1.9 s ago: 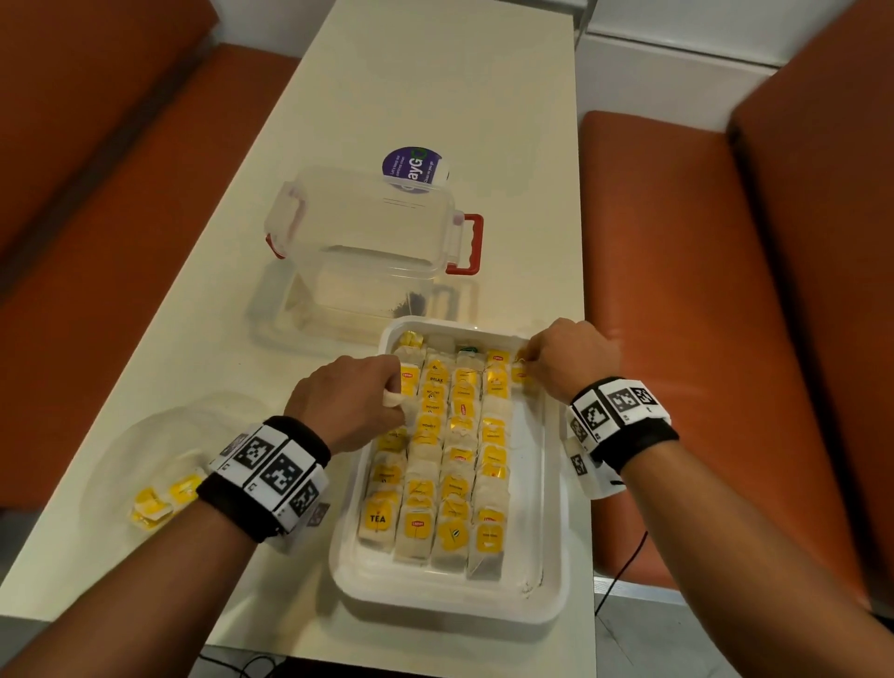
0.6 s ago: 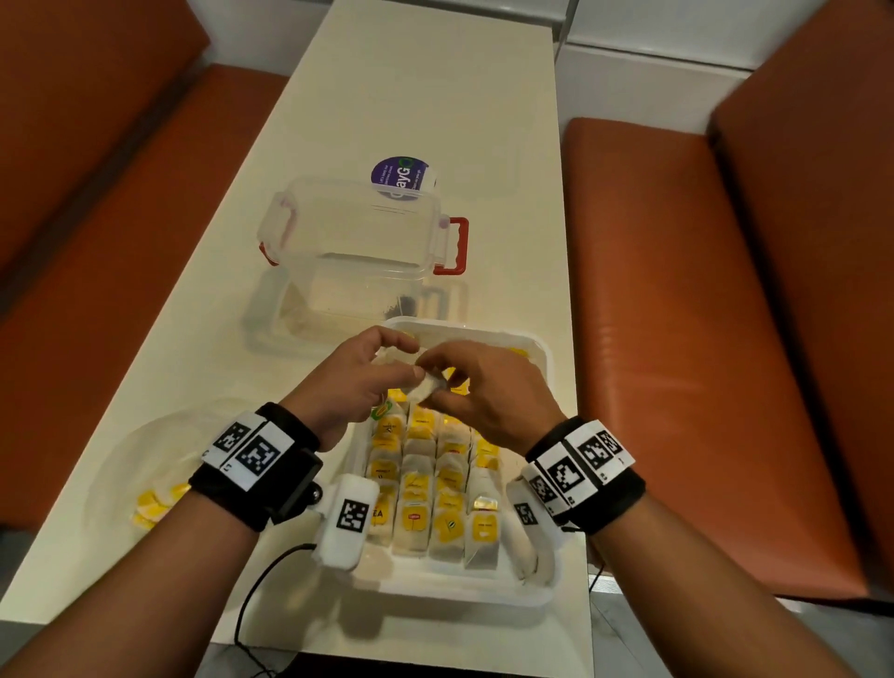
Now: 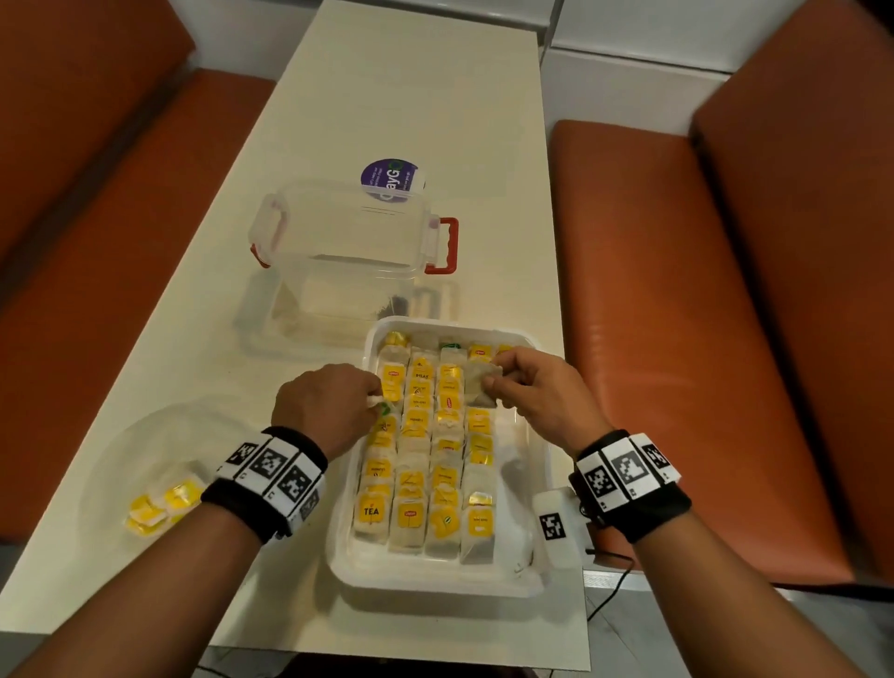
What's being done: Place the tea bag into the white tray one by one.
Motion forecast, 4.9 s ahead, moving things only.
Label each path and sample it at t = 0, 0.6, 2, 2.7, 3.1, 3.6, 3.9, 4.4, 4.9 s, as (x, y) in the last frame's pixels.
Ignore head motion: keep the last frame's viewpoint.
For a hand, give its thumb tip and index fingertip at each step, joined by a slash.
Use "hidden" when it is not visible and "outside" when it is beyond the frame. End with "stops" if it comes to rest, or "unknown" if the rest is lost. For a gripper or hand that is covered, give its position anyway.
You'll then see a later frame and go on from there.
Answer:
yellow-tagged tea bag: (481, 380) (508, 376) (504, 371) (504, 365) stops
yellow-tagged tea bag: hidden hidden hidden hidden (410, 389) (417, 388) (430, 378) (458, 368) (467, 375)
left hand: (386, 399)/(378, 393) (384, 388)/(397, 386) (371, 371)/(369, 359) (389, 343)/(396, 375) (400, 339)/(451, 366) (404, 337)/(463, 365) (426, 348)/(441, 376) (456, 393)/(453, 382) (474, 390)/(474, 393)
right hand: (481, 381)/(486, 377) (511, 378)/(517, 382) (527, 349)/(522, 354) (476, 363)/(486, 371) (404, 405)/(419, 378) (421, 386)/(424, 385) (453, 370)/(451, 366) (472, 352)/(474, 350) (472, 361)/(481, 359)

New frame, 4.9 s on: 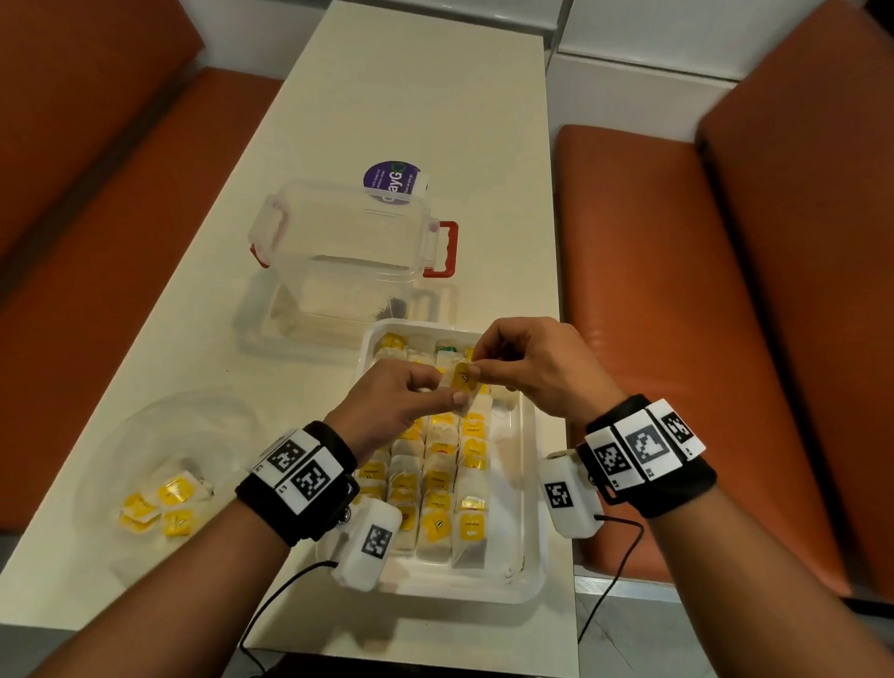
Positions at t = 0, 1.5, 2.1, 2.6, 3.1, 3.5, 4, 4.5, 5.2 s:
yellow-tagged tea bag: (461, 379) (501, 394) hidden hidden hidden hidden hidden (498, 391) (498, 391)
yellow-tagged tea bag: hidden (380, 405) (395, 401) (421, 373) (444, 406) (447, 410) (462, 402) (505, 420) (499, 408)
left hand: (468, 394)/(468, 397) (374, 402)/(402, 371) (394, 397)/(407, 366) (415, 373)/(414, 337) (447, 420)/(451, 394) (459, 429)/(443, 410) (446, 424)/(439, 409) (385, 400)/(387, 402) (352, 398)/(356, 399)
right hand: (467, 365)/(476, 363) (513, 378)/(508, 374) (485, 379)/(499, 379) (414, 383)/(425, 401) (448, 409)/(467, 403) (448, 406)/(457, 399) (466, 394)/(475, 392) (511, 410)/(508, 407) (511, 382)/(507, 382)

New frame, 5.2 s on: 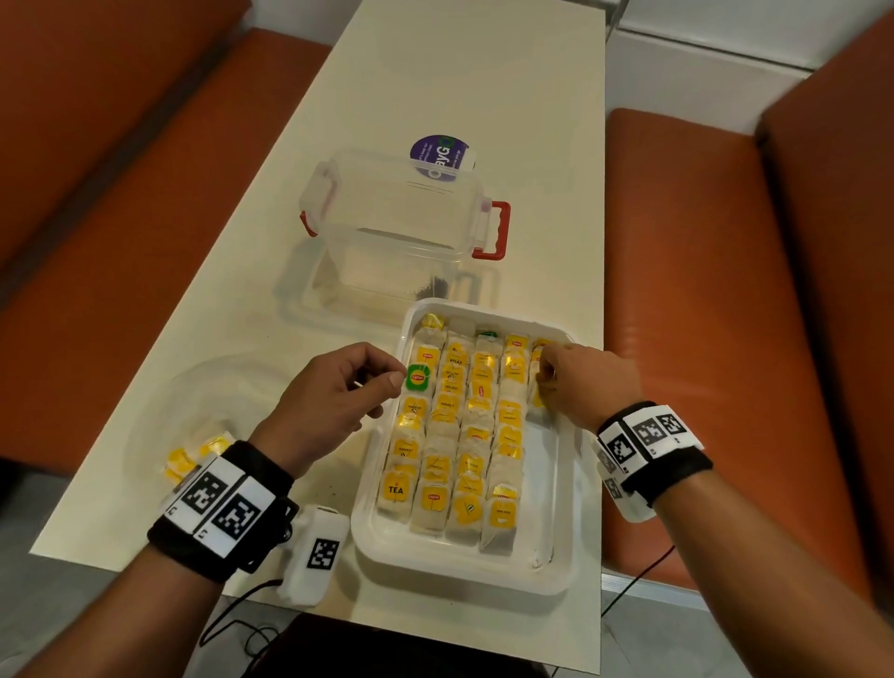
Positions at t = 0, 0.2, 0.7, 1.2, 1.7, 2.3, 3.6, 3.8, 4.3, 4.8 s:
bunch of yellow-tagged tea bags: (198, 453) (198, 453) (198, 453) (198, 453) (198, 453) (230, 463) (206, 427) (197, 417) (225, 418) (235, 438)
yellow-tagged tea bag: hidden hidden hidden hidden hidden hidden hidden hidden (276, 409) (303, 405)
left hand: (398, 376)/(402, 377) (399, 377)/(404, 379) (387, 376)/(393, 380) (308, 360)/(317, 360) (203, 431)/(229, 410) (240, 468)/(234, 434) (234, 416)/(230, 401) (222, 397)/(229, 383) (240, 394)/(266, 367) (267, 372)/(286, 389)
right hand: (553, 373)/(548, 373) (549, 378)/(554, 385) (545, 379)/(548, 385) (457, 415)/(487, 413) (279, 480)/(252, 444) (287, 442)/(296, 450) (313, 459)/(320, 465) (311, 462)/(315, 460) (246, 442)/(275, 381) (308, 410)/(294, 401)

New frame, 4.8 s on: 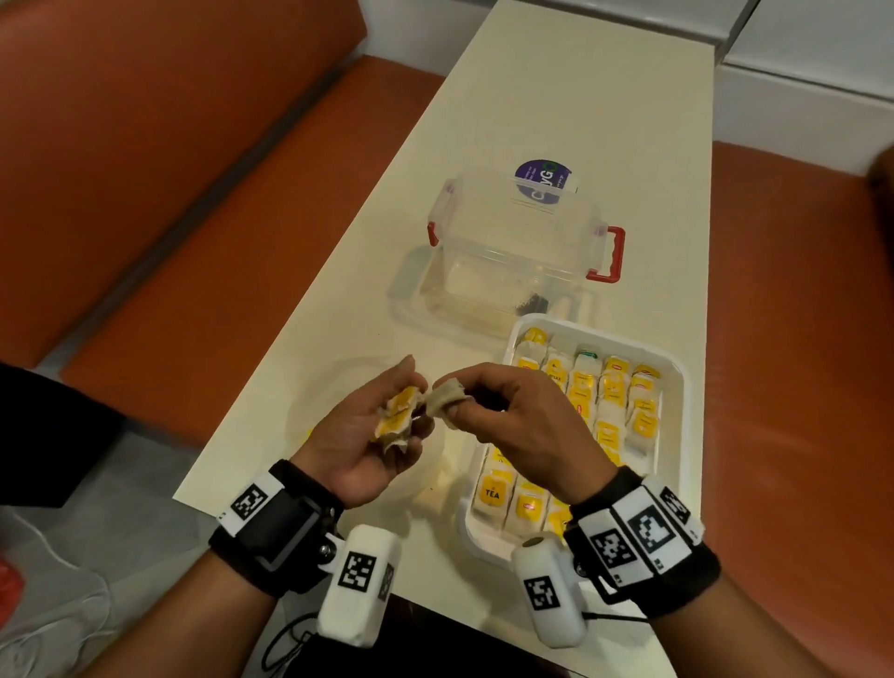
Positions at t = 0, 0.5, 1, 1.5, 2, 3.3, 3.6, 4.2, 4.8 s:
bunch of yellow-tagged tea bags: (397, 418) (477, 441) (555, 448) (604, 462) hidden (566, 494) (561, 487) (552, 471) (562, 448)
yellow-tagged tea bag: (444, 397) (524, 392) (601, 405) (656, 433) (694, 442) (646, 444) stops
left hand: (415, 363)/(427, 381) (511, 397)/(502, 391) (595, 407)/(600, 415) (640, 414)/(657, 431) (684, 441)/(669, 455) (598, 434)/(589, 445) (585, 425)/(589, 441) (564, 409)/(580, 430) (568, 423)/(584, 406)
right hand: (448, 403)/(436, 392) (525, 405)/(530, 395) (632, 431)/(608, 370) (672, 426)/(674, 421) (689, 420)/(685, 412) (647, 423)/(642, 422) (645, 424)/(642, 422) (647, 419)/(644, 413) (638, 405)/(653, 407)

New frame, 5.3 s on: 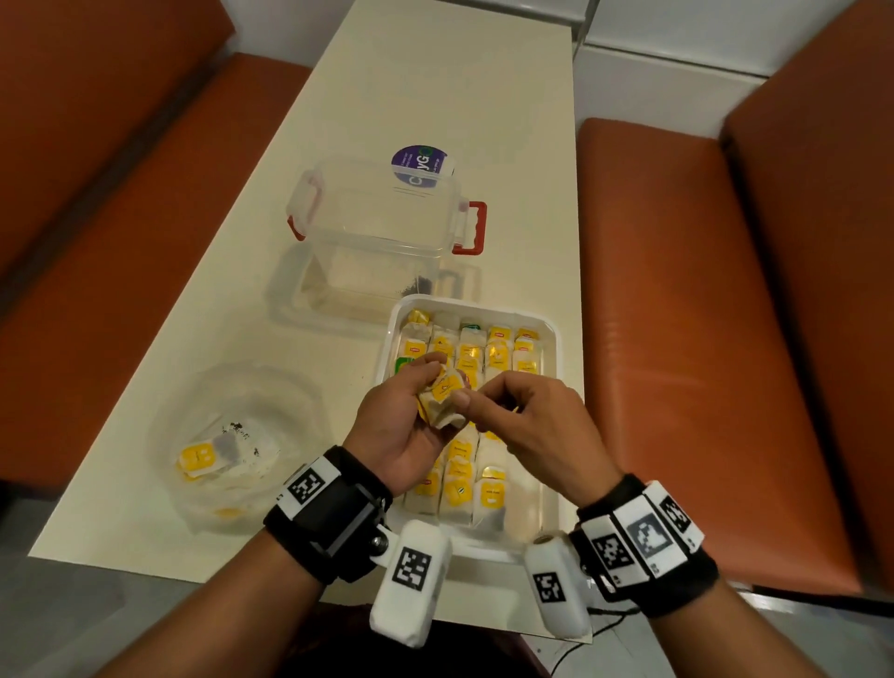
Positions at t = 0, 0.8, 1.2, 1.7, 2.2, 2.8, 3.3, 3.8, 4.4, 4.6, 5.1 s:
bunch of yellow-tagged tea bags: (433, 405) (433, 427) (420, 437) (444, 429) (434, 441) (421, 454) (419, 457) (418, 458) (419, 454) (423, 446) (431, 436)
yellow-tagged tea bag: (446, 389) (479, 390) (484, 418) (493, 411) (522, 407) (535, 424) (525, 421) (525, 415) (525, 409) (523, 410) (523, 422)
yellow-tagged tea bag: hidden hidden hidden hidden hidden hidden hidden (458, 424) (458, 419) (456, 414) (468, 399)
left hand: (442, 367)/(448, 358) (457, 373)/(468, 362) (467, 394)/(472, 383) (491, 416)/(482, 415) (501, 422)/(499, 425) (432, 379)/(448, 435) (441, 421)/(453, 430) (461, 422)/(472, 415) (459, 421)/(437, 410) (460, 417)/(453, 396) (471, 399)/(458, 391)
right hand: (456, 391)/(476, 415) (488, 386)/(490, 389) (490, 402)/(484, 402) (497, 401)/(503, 393) (529, 399)/(532, 393) (541, 418)/(541, 412) (532, 413)/(531, 413) (530, 397)/(533, 399) (530, 393)/(528, 389) (530, 394)/(527, 385) (502, 367)/(515, 389)

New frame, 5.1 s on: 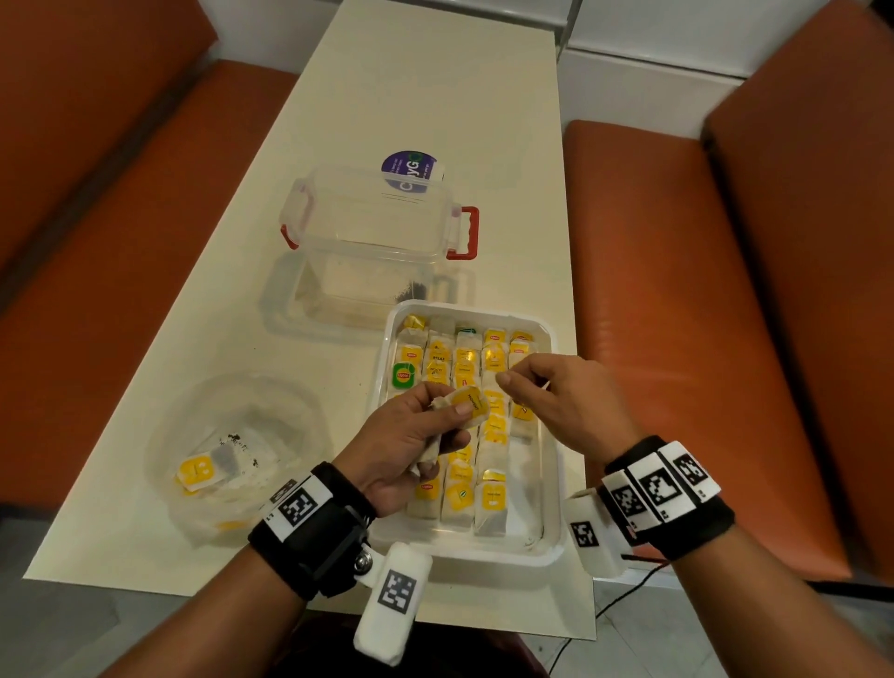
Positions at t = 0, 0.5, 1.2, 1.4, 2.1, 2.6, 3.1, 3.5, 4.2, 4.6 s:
bunch of yellow-tagged tea bags: (433, 442) (438, 453) (446, 469) (448, 474) (421, 471) (420, 470) (419, 466) (419, 455) (433, 449) (436, 451)
yellow-tagged tea bag: (468, 404) (476, 403) (505, 418) (519, 416) (534, 444) (524, 427) (523, 425) (523, 429) hidden hidden
left hand: (471, 404)/(458, 396) (482, 407)/(472, 398) (502, 432)/(497, 432) (484, 417)/(482, 426) (433, 450)/(440, 432) (419, 465)/(438, 433) (415, 461)/(438, 427) (410, 450)/(441, 416) (428, 426)/(458, 417) (435, 409)/(466, 419)
right hand: (500, 371)/(514, 392) (487, 397)/(488, 392) (522, 404)/(517, 397) (529, 404)/(525, 399) (539, 430)/(533, 425) (532, 411)/(526, 411) (533, 407)/(525, 405) (531, 402)/(526, 402) (424, 475)/(427, 437) (438, 449)/(441, 429)

